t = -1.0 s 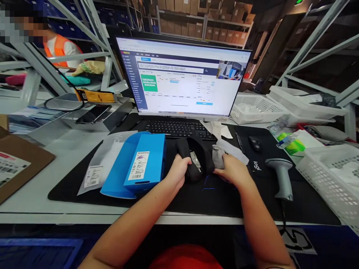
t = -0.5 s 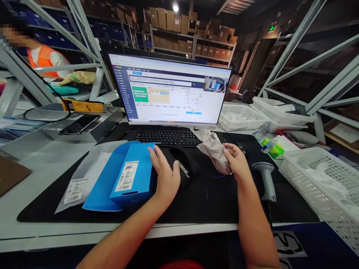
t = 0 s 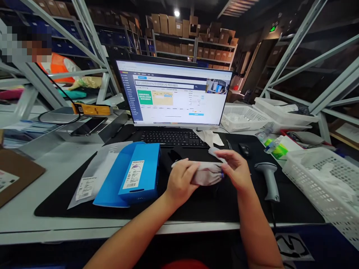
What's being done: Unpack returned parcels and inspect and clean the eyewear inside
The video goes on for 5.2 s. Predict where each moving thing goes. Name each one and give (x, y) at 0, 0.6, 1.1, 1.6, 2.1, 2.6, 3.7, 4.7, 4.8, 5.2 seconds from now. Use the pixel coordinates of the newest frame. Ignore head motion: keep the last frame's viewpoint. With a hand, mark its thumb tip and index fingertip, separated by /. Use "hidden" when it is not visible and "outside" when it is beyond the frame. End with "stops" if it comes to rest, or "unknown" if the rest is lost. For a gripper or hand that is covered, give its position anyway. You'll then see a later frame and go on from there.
grey drawstring pouch: (204, 173) (198, 168) (209, 193) (191, 166) (202, 185) (205, 181) (201, 170) (204, 171) (210, 170) (209, 163)
left hand: (198, 176)/(201, 165) (197, 174)/(191, 162) (202, 193)/(212, 180) (195, 175)/(188, 160) (205, 185)/(196, 175) (203, 182)/(206, 173) (207, 182)/(199, 163) (204, 181)/(204, 156) (205, 183)/(197, 149) (189, 157)/(189, 154)
right hand: (219, 166)/(217, 159) (214, 166)/(212, 160) (243, 154)/(241, 150) (221, 167)/(215, 154) (214, 168)/(207, 167) (208, 173)/(206, 175) (211, 176)/(205, 178) (217, 171)/(211, 165) (222, 168)/(218, 162) (218, 167)/(218, 162)

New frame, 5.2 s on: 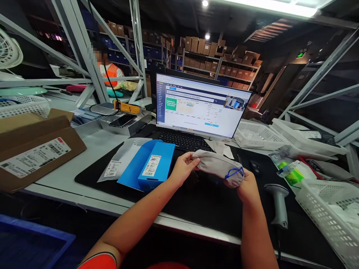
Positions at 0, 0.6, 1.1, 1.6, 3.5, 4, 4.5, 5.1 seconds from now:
grey drawstring pouch: (219, 167) (211, 163) (227, 195) (230, 197) (225, 198) stops
clear glasses frame: hidden (249, 170) (260, 160) (241, 163) (234, 177) (232, 175) (258, 172) (258, 173)
yellow glasses lens: hidden (250, 171) (260, 161) (241, 164) (236, 180) (233, 178) (259, 174) (260, 175)
narrow white protective paper strip: hidden (234, 164) (250, 163) (234, 166) (215, 196) (221, 197) (227, 198) (224, 174)
left hand: (202, 159)/(201, 158) (191, 151)/(193, 154) (221, 191)/(227, 186) (208, 201)/(216, 198) (215, 180)/(215, 177) (215, 184)/(216, 186) (233, 194)/(230, 201) (229, 179)/(228, 175)
right hand: (226, 175)/(226, 171) (250, 173)/(248, 172) (270, 170)/(266, 169) (255, 170)/(251, 168) (246, 207)/(232, 190) (243, 192)/(236, 188) (253, 189)/(250, 182) (261, 192)/(255, 185)

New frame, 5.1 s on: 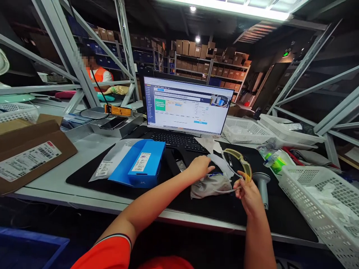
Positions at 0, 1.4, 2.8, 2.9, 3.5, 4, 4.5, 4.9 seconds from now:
clear glasses frame: (238, 161) (211, 177) (211, 177) (211, 177) (215, 173) (215, 170) (214, 172) (212, 166)
yellow glasses lens: (240, 163) (211, 181) (211, 181) (211, 181) (217, 180) (217, 175) (216, 177) (213, 169)
white lens-shaped sleeve: (222, 164) (222, 161) (218, 153) (214, 151) (224, 161) (225, 152) (222, 143) (219, 146)
left hand: (215, 170)/(213, 166) (196, 164)/(201, 165) (179, 193)/(191, 185) (183, 172)/(191, 169) (211, 188)/(213, 176) (209, 175)/(211, 174) (207, 176)/(209, 176) (206, 168)/(209, 166)
right hand: (240, 178)/(238, 173) (227, 175)/(218, 172) (223, 162)/(227, 151) (220, 162)/(224, 149) (230, 175)/(229, 160) (222, 161)/(219, 153) (218, 163)/(214, 158) (211, 174)/(208, 163)

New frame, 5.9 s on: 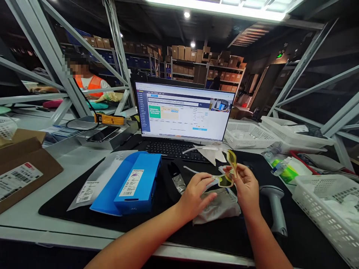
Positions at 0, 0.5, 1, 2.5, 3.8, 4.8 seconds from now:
clear glasses frame: (227, 170) (210, 172) (207, 178) (206, 193) (205, 198) (204, 196)
yellow glasses lens: (229, 170) (210, 175) (208, 181) (210, 196) (207, 201) (208, 198)
left hand: (215, 194)/(216, 182) (215, 189)/(216, 177) (212, 188)/(215, 181) (214, 193)/(216, 183) (214, 201)/(217, 187) (213, 193)/(217, 184)
right hand: (231, 171)/(232, 166) (211, 180)/(213, 175) (210, 184)/(211, 174) (216, 189)/(212, 180) (218, 196)/(214, 182) (216, 189)/(212, 181)

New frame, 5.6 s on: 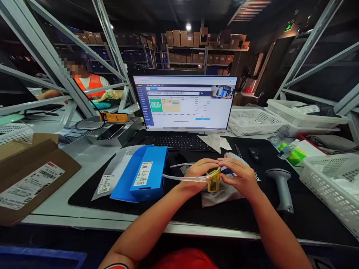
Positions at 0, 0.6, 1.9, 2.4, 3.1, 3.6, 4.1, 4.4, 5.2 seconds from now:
clear glasses frame: (210, 179) (212, 180) (192, 157) (213, 148) (213, 154) (197, 150) (199, 152) (195, 146) (195, 146)
yellow glasses lens: (214, 181) (214, 180) (215, 184) (220, 184) stops
white lens-shaped sleeve: (236, 158) (236, 158) (236, 158) (236, 158) (236, 158) (236, 158) (236, 158) (237, 166) (197, 138)
left hand: (218, 175)/(222, 167) (218, 175)/(221, 167) (205, 158)/(204, 148) (227, 153)/(224, 145) (221, 166)/(221, 157) (204, 212)/(209, 212) (196, 209)/(201, 211) (196, 208)/(202, 209) (196, 163)/(194, 149)
right hand: (221, 172)/(217, 164) (221, 171)/(218, 163) (230, 176)/(223, 172) (230, 184)/(225, 172) (222, 159)/(220, 146) (208, 153)/(206, 153) (213, 157)/(207, 156) (235, 160)/(237, 150) (205, 149)/(208, 130)

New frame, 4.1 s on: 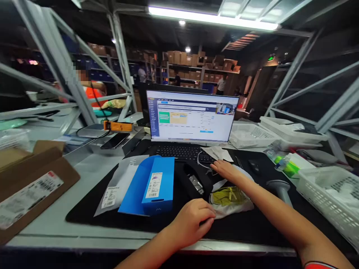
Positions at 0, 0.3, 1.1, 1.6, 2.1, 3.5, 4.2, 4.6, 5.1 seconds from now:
white lens-shaped sleeve: (245, 174) (245, 177) (220, 151) (195, 172) (199, 181) (206, 190) (207, 170) (203, 170) (205, 165)
left hand: (213, 220)/(218, 222) (213, 219)/(219, 220) (213, 173)/(207, 160) (196, 167)/(199, 169) (201, 170)/(198, 183) (214, 173)/(208, 178) (193, 165)/(196, 169) (185, 166)/(187, 173) (190, 163)/(186, 167)
right hand: (219, 168)/(213, 168) (240, 172)/(240, 162) (217, 160)/(219, 143) (211, 167)/(209, 148) (216, 176)/(205, 161) unknown

